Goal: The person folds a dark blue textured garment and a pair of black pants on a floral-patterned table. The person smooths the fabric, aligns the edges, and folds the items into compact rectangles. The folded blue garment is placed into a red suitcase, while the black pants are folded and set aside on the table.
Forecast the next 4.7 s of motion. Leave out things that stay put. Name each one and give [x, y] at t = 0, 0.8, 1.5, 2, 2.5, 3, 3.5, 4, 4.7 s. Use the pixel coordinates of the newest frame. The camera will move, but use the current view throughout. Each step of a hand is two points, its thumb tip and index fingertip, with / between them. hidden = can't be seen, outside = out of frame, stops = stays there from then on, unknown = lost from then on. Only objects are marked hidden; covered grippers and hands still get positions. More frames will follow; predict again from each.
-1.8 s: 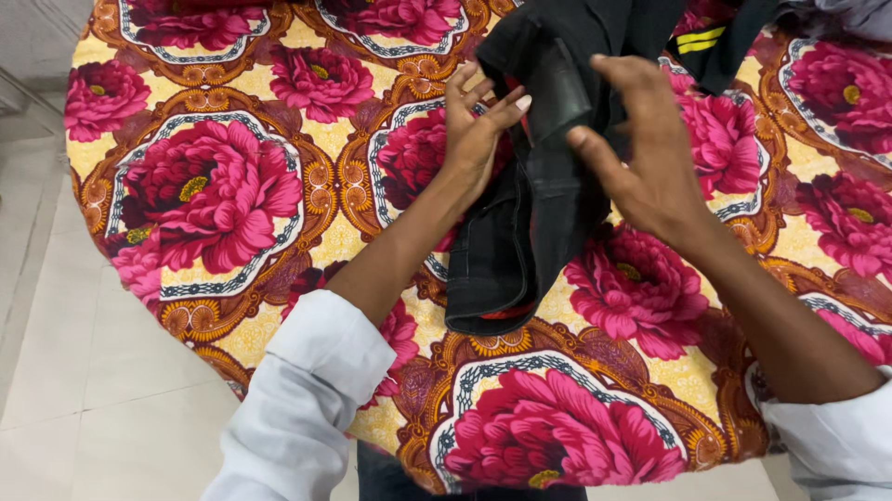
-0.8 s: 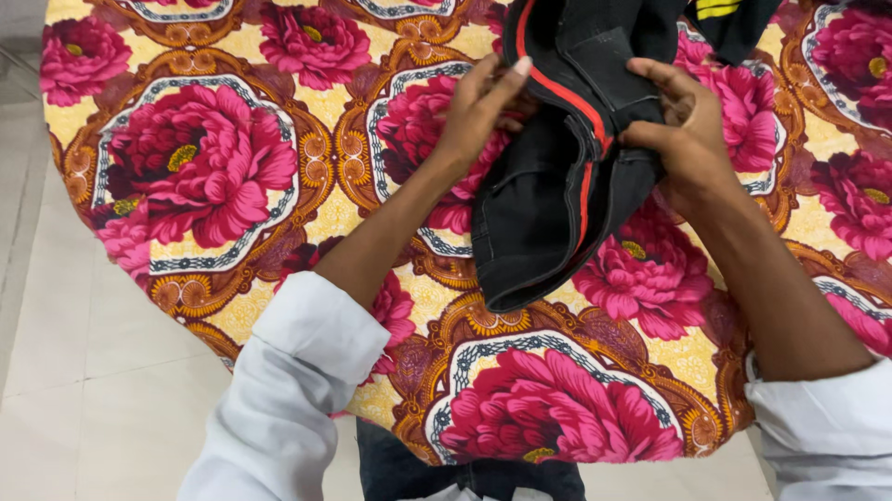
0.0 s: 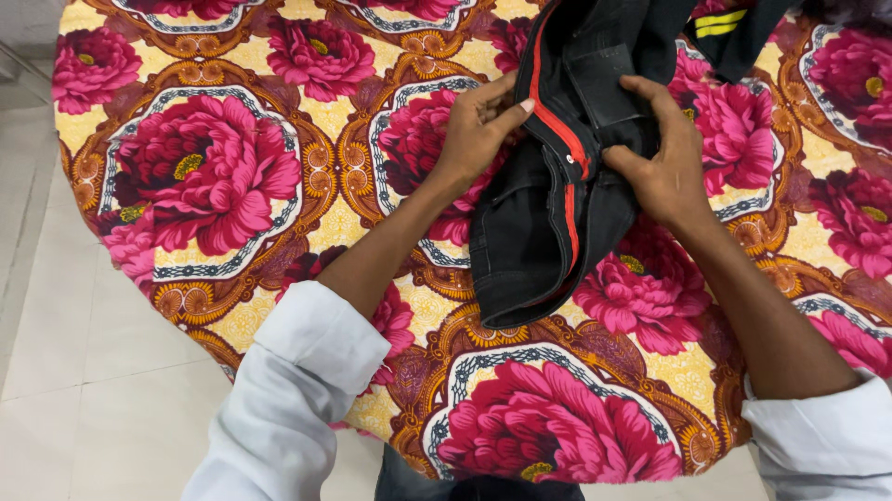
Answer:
black pants with red inner waistband: [578, 146] [580, 144] [604, 137] [617, 106] [648, 131] [665, 115] [611, 134] [600, 105] [582, 97]
left hand: [530, 107]/[535, 73] [537, 108]/[543, 72] [557, 92]/[549, 68] [657, 197]/[663, 110] [619, 163]/[635, 106] [625, 180]/[635, 113] [643, 174]/[575, 66] [587, 132]/[550, 73] [524, 59]/[491, 37]
right hand: [611, 155]/[626, 80] [617, 162]/[639, 84] [670, 144]/[703, 56] [668, 109]/[667, 61] [702, 113]/[699, 74] [737, 105]/[743, 86] [700, 115]/[608, 73] [697, 86]/[640, 78] [591, 188]/[607, 107]

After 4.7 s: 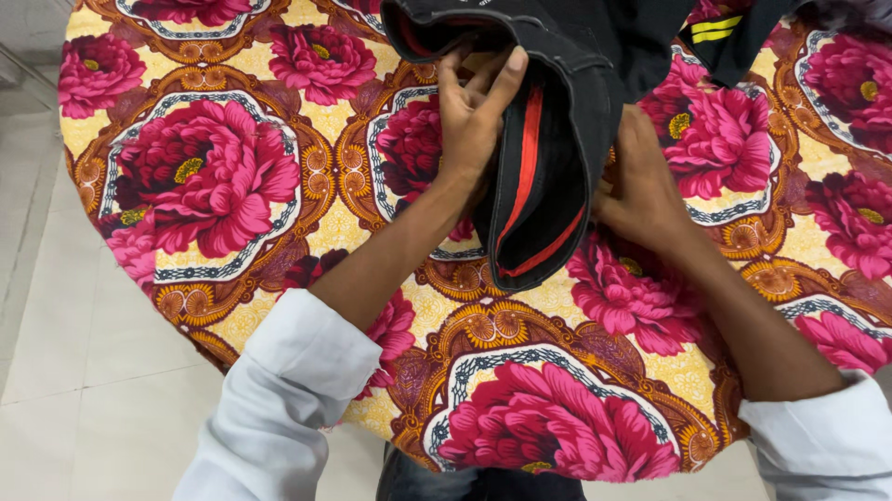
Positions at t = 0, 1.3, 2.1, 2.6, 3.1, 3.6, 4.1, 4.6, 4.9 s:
black pants with red inner waistband: [571, 97] [601, 89] [609, 71] [633, 63] [627, 72] [704, 102] [610, 129] [536, 118] [533, 106]
left hand: [514, 61]/[482, 40] [559, 109]/[531, 49] [543, 103]/[521, 33] [549, 147]/[536, 59] [519, 101]/[519, 79] [551, 96]/[555, 64] [559, 279]/[576, 239] [419, 78]/[401, 78] [446, 56]/outside
right hand: [583, 187]/[595, 107] [614, 155]/[662, 58] [621, 171]/[625, 137] [656, 140]/[630, 148] [635, 178]/[699, 97] [727, 162]/[742, 128] [664, 125]/[686, 67] [580, 185]/[578, 148] [575, 182]/[573, 146]

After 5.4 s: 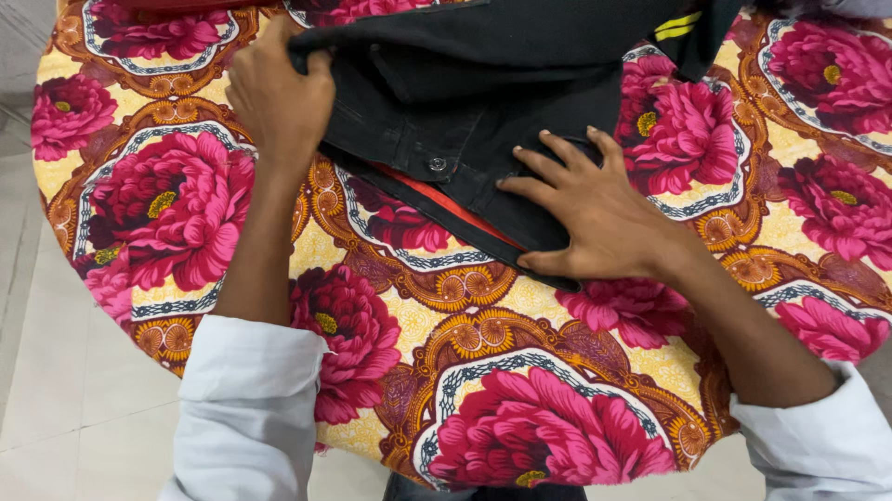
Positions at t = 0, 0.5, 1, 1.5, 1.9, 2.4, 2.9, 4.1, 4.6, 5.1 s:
black pants with red inner waistband: [481, 104] [427, 102] [444, 129] [409, 98] [400, 127] [412, 132] [417, 135] [416, 104] [463, 104] [411, 100]
left hand: [319, 49]/[296, 43] [192, 15]/outside [419, 100]/[420, 74] [472, 142]/[465, 116] [518, 145]/[502, 103] [530, 226]/[532, 167] [497, 212]/[543, 191] [664, 95]/[678, 51] unknown
right hand: [525, 262]/[504, 180] [550, 228]/[522, 188] [574, 165]/[547, 139] [581, 129]/[565, 117] [556, 149]/[540, 136] [600, 158]/[573, 125] [616, 129]/[604, 97] [641, 126]/[622, 101] [619, 139]/[611, 99] [670, 99]/[647, 68]

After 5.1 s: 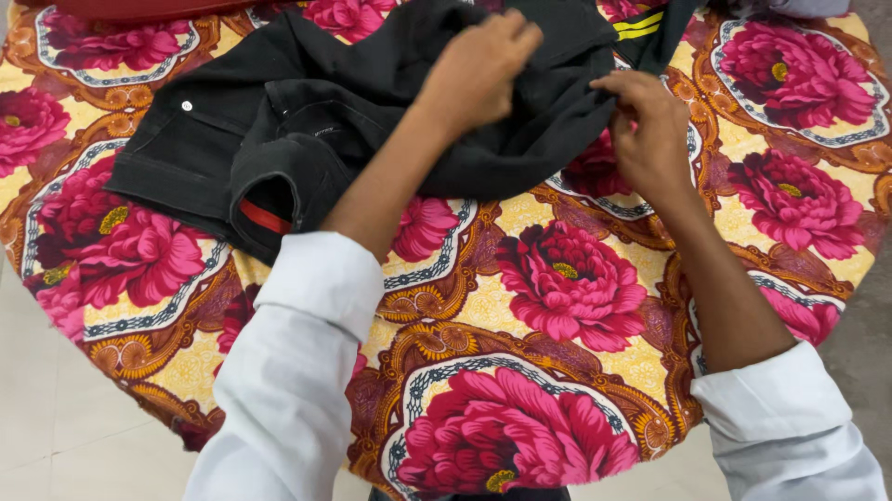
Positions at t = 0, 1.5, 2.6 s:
black pants with red inner waistband: [376, 111] [413, 116] [430, 139]
left hand: [499, 73]/[523, 43] [715, 46]/[738, 33] [720, 135]/[731, 109]
right hand: [623, 111]/[600, 82] [817, 128]/outside [774, 172]/[818, 140]

